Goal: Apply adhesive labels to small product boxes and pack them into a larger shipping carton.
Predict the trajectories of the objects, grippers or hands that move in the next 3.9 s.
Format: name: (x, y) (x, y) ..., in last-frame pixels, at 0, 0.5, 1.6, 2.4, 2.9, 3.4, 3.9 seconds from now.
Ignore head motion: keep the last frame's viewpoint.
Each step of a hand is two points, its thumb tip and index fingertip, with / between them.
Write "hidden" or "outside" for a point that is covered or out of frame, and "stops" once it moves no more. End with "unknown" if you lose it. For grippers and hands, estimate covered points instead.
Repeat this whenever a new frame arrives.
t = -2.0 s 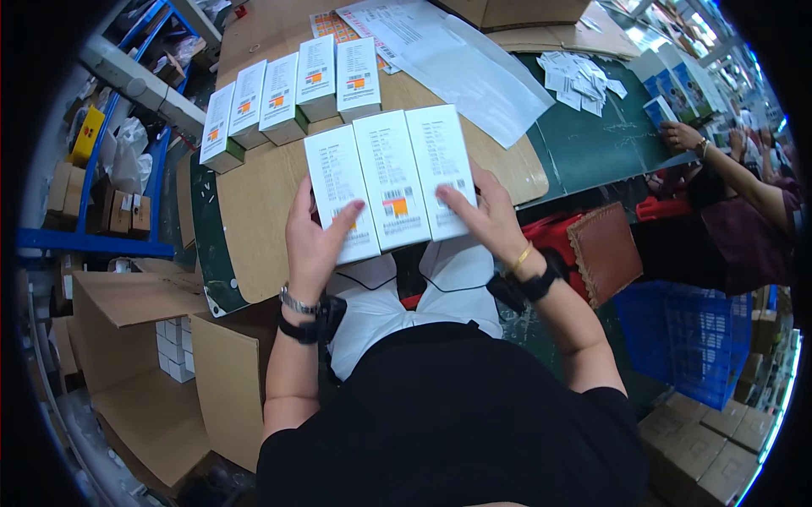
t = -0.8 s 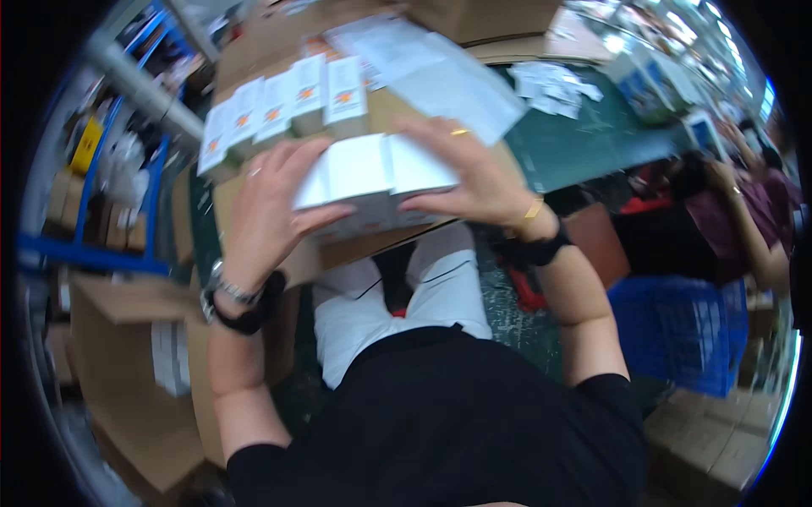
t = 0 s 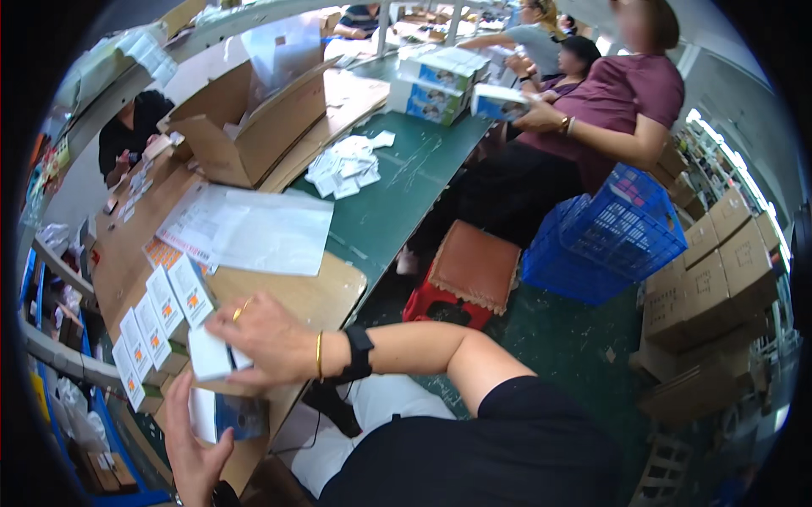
small white product box: (226, 416) (195, 398) (193, 474) outside outside outside hidden
small white product box: (211, 352) (234, 360) (188, 442) outside outside outside hidden
small white product box: (241, 356) (268, 340) (258, 357) (270, 355) (277, 344) (276, 344) (266, 355)
left hand: (229, 433)/(186, 379) (215, 409)/(164, 375) (212, 473)/(154, 450) unknown
right hand: (232, 383)/(209, 330) (264, 367)/(225, 322) (268, 362)/(208, 325) (281, 349)/(217, 310) (297, 333)/(231, 301) (298, 336)/(234, 298) (290, 369)/(237, 316)

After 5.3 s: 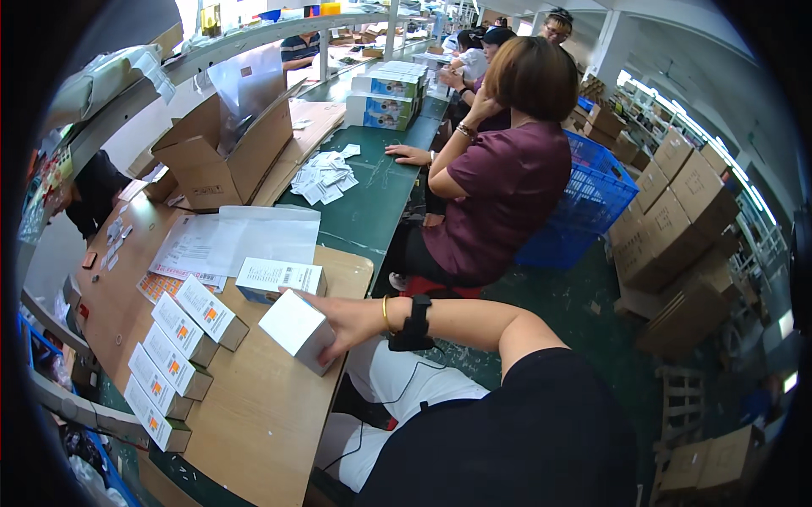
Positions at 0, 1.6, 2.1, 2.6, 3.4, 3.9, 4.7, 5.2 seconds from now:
small white product box: (299, 331) hidden hidden hidden outside outside stops
right hand: (323, 362)/(280, 283) (280, 481)/(257, 460) (269, 432)/(263, 420) (280, 416)/(272, 410) (289, 391)/(273, 386) (289, 389)/(276, 384) (291, 388)/(280, 385) (290, 388)/(282, 387)

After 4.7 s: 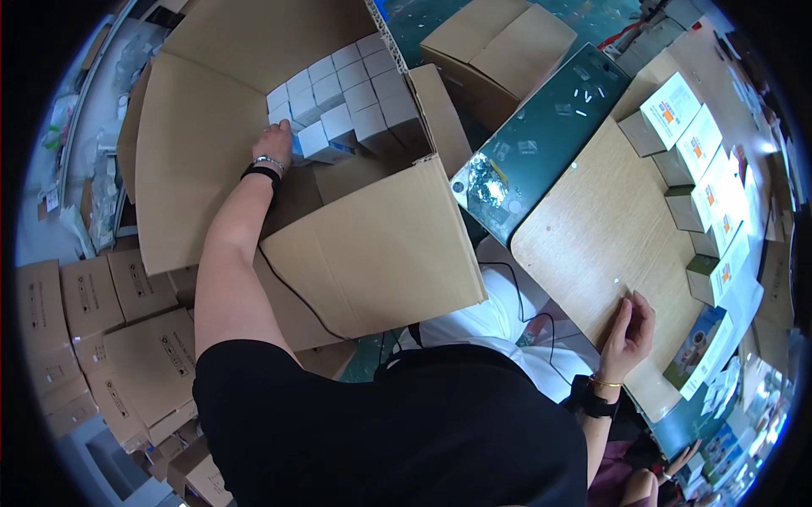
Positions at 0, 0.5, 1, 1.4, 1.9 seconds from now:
left hand: (281, 139)/(281, 130) (302, 143)/(297, 136) (337, 160)/(339, 142) (319, 172)/(319, 162) (404, 139)/(410, 129)
right hand: (628, 305)/(635, 293) (629, 305)/(633, 296) (623, 302)/(628, 293) (617, 292)/(622, 285) (645, 226)/(689, 214)

